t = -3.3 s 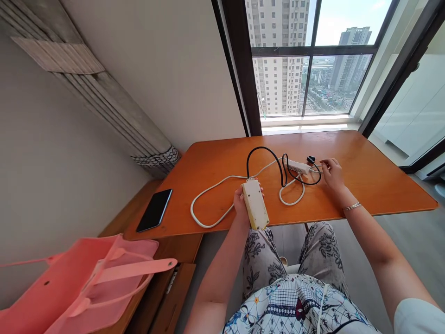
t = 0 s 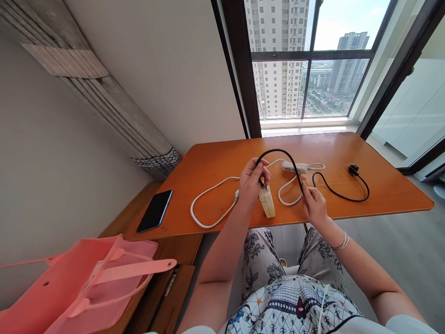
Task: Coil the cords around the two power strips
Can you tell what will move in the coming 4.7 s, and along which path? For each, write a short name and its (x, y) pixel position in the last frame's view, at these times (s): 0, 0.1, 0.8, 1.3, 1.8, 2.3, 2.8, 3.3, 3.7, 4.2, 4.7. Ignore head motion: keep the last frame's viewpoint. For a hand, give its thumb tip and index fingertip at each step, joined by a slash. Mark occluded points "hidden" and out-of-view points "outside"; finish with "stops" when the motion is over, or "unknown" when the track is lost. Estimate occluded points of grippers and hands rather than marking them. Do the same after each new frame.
cream power strip with black cord: (267, 200) (269, 200) (277, 203) (275, 203) (273, 204) (271, 208) (284, 219) (278, 207) (277, 200) (284, 210) (281, 209)
left hand: (264, 163)/(267, 166) (267, 164)/(270, 166) (287, 184)/(293, 173) (279, 180)/(288, 173) (281, 175)/(283, 184) (289, 171)/(279, 186) (284, 171)/(278, 186) (246, 154)/(254, 179) (257, 160)/(257, 182) (280, 175)/(285, 182) (273, 162)/(274, 184)
right hand: (303, 196)/(300, 181) (298, 194)/(293, 179) (285, 199)/(282, 181) (299, 193)/(290, 189) (290, 172)/(286, 153) (291, 170)/(293, 173) (297, 173)/(292, 172) (305, 192)/(300, 181) (310, 204)/(302, 200) (293, 184)/(284, 180) (292, 168)/(284, 157)

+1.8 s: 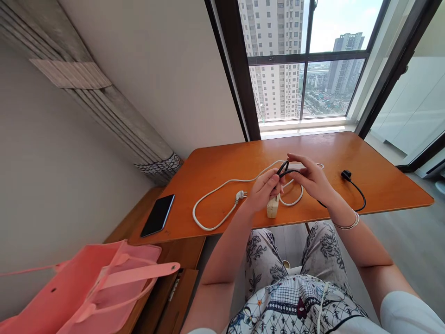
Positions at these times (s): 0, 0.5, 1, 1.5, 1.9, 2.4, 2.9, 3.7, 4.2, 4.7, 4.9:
cream power strip with black cord: (273, 204) (271, 208) (284, 218) (278, 207) (276, 200) (283, 210) (281, 208) (282, 209) (280, 210) (283, 211) (284, 209)
left hand: (279, 175)/(282, 184) (287, 171)/(278, 186) (283, 171)/(277, 186) (245, 156)/(254, 180) (256, 161)/(257, 182) (278, 175)/(284, 182) (272, 163)/(274, 184) (275, 165)/(273, 181) (270, 159)/(266, 183) (262, 157)/(262, 180) (258, 157)/(260, 180)
right hand: (289, 173)/(285, 154) (290, 170)/(292, 173) (296, 173)/(291, 172) (305, 192)/(299, 181) (309, 203)/(302, 199) (292, 183)/(283, 180) (291, 168)/(283, 157) (292, 164)/(284, 167) (290, 168)/(282, 171) (301, 164)/(290, 162) (296, 174)/(293, 160)

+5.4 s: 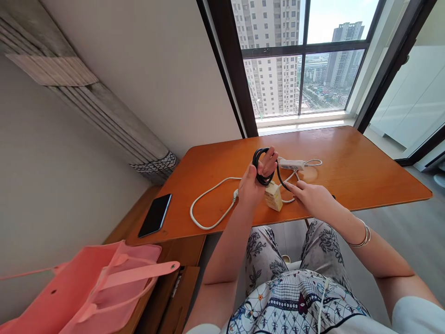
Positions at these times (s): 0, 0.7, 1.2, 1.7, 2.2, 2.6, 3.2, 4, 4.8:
cream power strip with black cord: (273, 196) (280, 206) (278, 210) (277, 210) (278, 210) (279, 209) (278, 202) (305, 183) (296, 184)
left hand: (254, 160)/(258, 175) (281, 175)/(285, 190) (280, 170)/(277, 185) (287, 170)/(279, 180) (281, 168)/(277, 182) (274, 159)/(271, 177) (251, 152)/(256, 170) (260, 162)/(265, 178) (282, 176)/(281, 187)
right hand: (298, 195)/(285, 183) (278, 180)/(282, 171) (295, 186)/(280, 174) (296, 183)/(295, 179) (295, 169)/(290, 169) (296, 166)/(286, 161) (282, 223)/(280, 200) (317, 183)/(308, 162) (293, 195)/(280, 185)

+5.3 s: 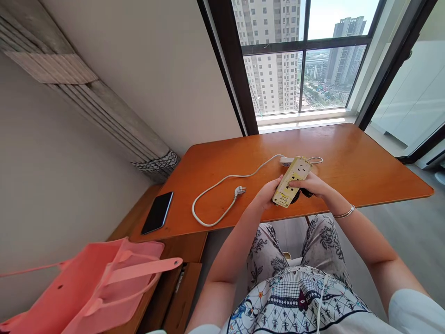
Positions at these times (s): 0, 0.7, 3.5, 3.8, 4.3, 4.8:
cream power strip with black cord: (292, 181) (298, 172) hidden (331, 138) stops
left hand: (282, 174)/(293, 180) (291, 183)/(287, 176) (281, 189)/(282, 184) stops
right hand: (289, 185)/(285, 177) (298, 168)/(294, 168) unknown

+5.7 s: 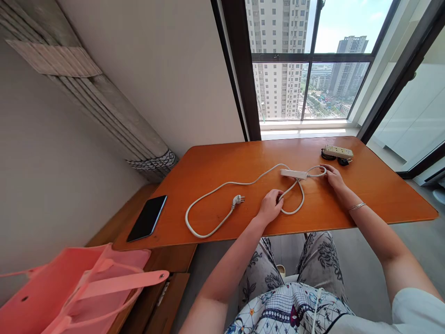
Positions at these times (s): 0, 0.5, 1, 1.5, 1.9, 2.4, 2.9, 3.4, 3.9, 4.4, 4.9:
white power strip with white cord: (294, 173) (293, 177) (296, 196) (287, 201) (281, 215) (277, 228) (262, 203) (284, 232) (293, 256) (276, 230) (269, 216)
left hand: (282, 199)/(284, 196) (279, 197)/(282, 193) (295, 198)/(298, 188) (285, 193)/(291, 193) (262, 194)/(277, 192) (231, 189)/(241, 189) (267, 184)/(270, 178) (283, 202)/(300, 205) (262, 192)/(264, 211) (212, 178)/(229, 196) (247, 192)/(257, 197)
right hand: (323, 171)/(318, 166) (316, 175)/(317, 175) (305, 198)/(303, 196) (302, 199)/(310, 179) (288, 213)/(281, 199) (300, 197)/(296, 197) (297, 215)/(292, 210) (291, 208)/(287, 188) (304, 184)/(290, 183) (302, 201)/(297, 195) (300, 217)/(291, 211)

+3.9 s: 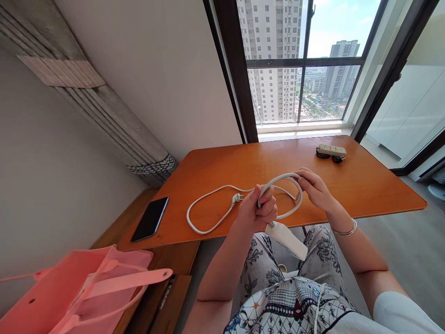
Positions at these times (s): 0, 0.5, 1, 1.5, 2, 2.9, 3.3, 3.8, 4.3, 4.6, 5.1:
white power strip with white cord: (287, 239) (272, 221) (265, 207) (274, 224) (270, 234) (271, 224) (266, 205) (266, 213) (266, 223) (265, 231) (278, 250)
left hand: (257, 185)/(261, 204) (212, 173)/(228, 190) (244, 185)/(254, 191) (280, 195)/(281, 203) (278, 201)/(279, 211) (206, 170)/(224, 188) (215, 172)/(228, 184) (273, 199)/(273, 194) (270, 188)/(266, 190) (275, 199)/(277, 208) (230, 190)/(244, 204)
right hand: (297, 179)/(285, 179) (298, 196)/(294, 191) (295, 209)/(287, 205) (278, 207)/(277, 190) (290, 197)/(285, 194) (281, 202)/(277, 208) (293, 204)/(282, 196) (284, 230)/(268, 207) (295, 226)/(288, 220) (302, 183)/(293, 177) (295, 180)/(280, 175)

